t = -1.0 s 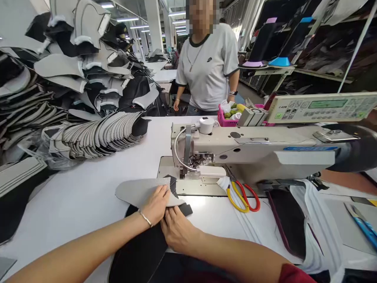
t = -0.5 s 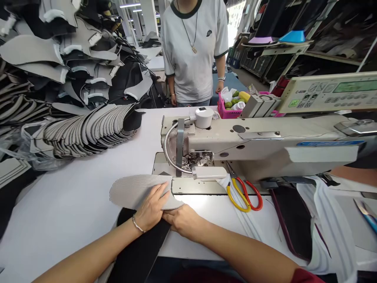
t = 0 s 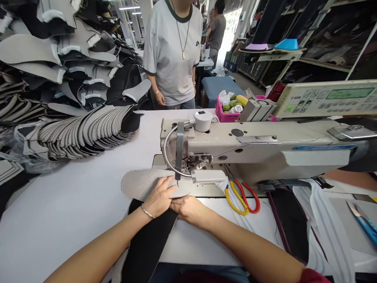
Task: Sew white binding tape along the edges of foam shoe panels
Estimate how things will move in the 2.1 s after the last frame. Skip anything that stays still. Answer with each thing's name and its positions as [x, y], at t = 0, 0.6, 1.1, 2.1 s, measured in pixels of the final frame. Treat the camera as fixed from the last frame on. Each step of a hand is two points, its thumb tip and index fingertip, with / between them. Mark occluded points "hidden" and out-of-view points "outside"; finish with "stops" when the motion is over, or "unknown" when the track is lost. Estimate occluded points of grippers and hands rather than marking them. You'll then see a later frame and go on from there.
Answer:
grey foam shoe panel: [150, 184] [152, 181] [154, 181] [153, 168]
black foam shoe panel: [147, 244] [154, 235] [157, 232] [154, 223]
left hand: [169, 194]/[179, 187] [172, 192]/[182, 186] [176, 186]/[181, 185] [180, 187]/[182, 187]
right hand: [174, 214]/[168, 209] [178, 212]/[172, 208] [180, 207]/[173, 200] unknown

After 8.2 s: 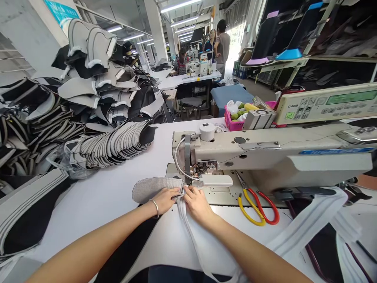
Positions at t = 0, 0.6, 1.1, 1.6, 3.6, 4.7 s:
grey foam shoe panel: [154, 188] [155, 189] [161, 187] [167, 185] [169, 178] [169, 178]
black foam shoe panel: [131, 248] [137, 248] [146, 241] [156, 234] [143, 219] [143, 219]
white binding tape: [186, 220] [187, 220] [193, 215] [197, 214] [189, 217] [182, 218]
red and yellow scissors: [256, 204] [256, 204] [256, 204] [256, 204] [254, 200] [209, 204]
right hand: [187, 200]/[185, 199] [189, 195]/[183, 191] [192, 191]/[189, 186] [194, 190]/[193, 188] [270, 232]/[257, 220] [208, 213]/[196, 207]

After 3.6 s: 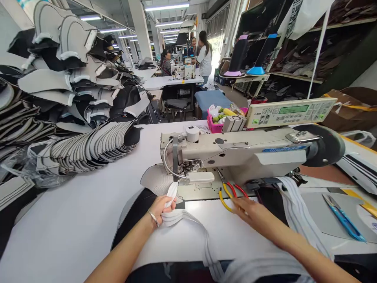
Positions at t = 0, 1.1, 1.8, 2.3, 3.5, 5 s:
grey foam shoe panel: [157, 178] [157, 178] [157, 178] [157, 178] [156, 179] [159, 156]
black foam shoe panel: [134, 216] [134, 216] [134, 216] [134, 216] [128, 224] [140, 177]
white binding tape: [177, 215] [169, 215] [185, 215] [219, 186] [235, 212] [235, 212]
red and yellow scissors: [232, 193] [194, 200] [220, 206] [229, 195] [234, 197] [234, 197]
left hand: [174, 199]/[176, 200] [169, 195]/[172, 197] [192, 194]/[191, 200] [191, 204]/[194, 200] [173, 194]/[172, 195] [172, 184]/[177, 187]
right hand: [243, 218]/[234, 209] [194, 208]/[183, 205] [218, 207]/[214, 194] [234, 202]/[223, 189] [178, 196]/[178, 198] [185, 191]/[178, 186]

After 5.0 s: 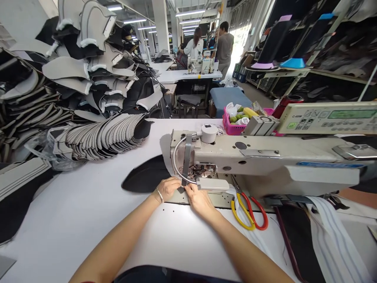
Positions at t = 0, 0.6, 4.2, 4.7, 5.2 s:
black foam shoe panel: [146, 175] [151, 166] hidden hidden hidden
black foam shoe panel: hidden hidden outside outside [102, 251]
left hand: [178, 185]/[184, 188] [179, 183]/[182, 186] [5, 234]/[7, 235] outside/[16, 219] outside
right hand: [191, 194]/[184, 187] [192, 194]/[183, 186] [190, 194]/[186, 188] [188, 199]/[180, 193] [143, 232]/[127, 229]

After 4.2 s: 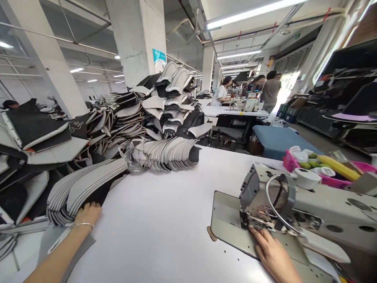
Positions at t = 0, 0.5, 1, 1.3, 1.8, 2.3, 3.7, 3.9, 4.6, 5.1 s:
black foam shoe panel: [94, 187] [98, 190] [181, 262] [188, 249] [180, 235] outside outside outside outside [233, 282]
grey foam shoe panel: [65, 248] [65, 248] [65, 248] [57, 256] [77, 236] [208, 233] [233, 226] [237, 225] [237, 224] [235, 215]
left hand: [98, 208]/[97, 209] [112, 197]/[114, 198] outside outside/[70, 269] [62, 255]/[83, 241] [222, 245]/[220, 246] [241, 240]/[244, 240] [247, 237]/[248, 237] [251, 234]/[251, 238] unknown
right hand: [259, 241]/[249, 229] [260, 246]/[246, 233] [211, 262]/[192, 250] [209, 253]/[191, 238] [202, 263]/[184, 233] [223, 282]/[210, 265] [261, 272]/[256, 272] [264, 269]/[256, 267] [269, 267]/[260, 265] unknown

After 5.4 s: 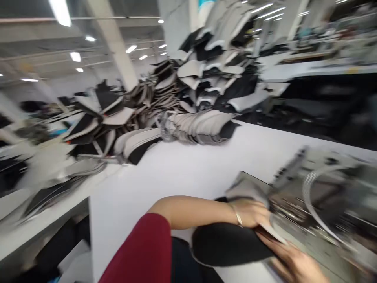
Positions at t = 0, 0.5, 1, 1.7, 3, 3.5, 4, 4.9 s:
white binding tape: outside outside outside outside outside outside outside [277, 269]
black foam shoe panel: [230, 242] [238, 241] [234, 228] [238, 187] [252, 159] [252, 160] [221, 172] [208, 182]
grey foam shoe panel: [250, 193] [260, 196] [257, 185] [277, 186] hidden hidden [262, 182] [250, 194]
left hand: [265, 225]/[270, 229] [271, 218]/[278, 231] [276, 220]/[269, 222] [275, 215]/[274, 221] unknown
right hand: [270, 257]/[255, 236] [270, 251]/[258, 232] [267, 240]/[255, 229] [255, 233]/[248, 226] [231, 191]/[233, 182] [230, 191]/[235, 185] [272, 239]/[267, 240] outside

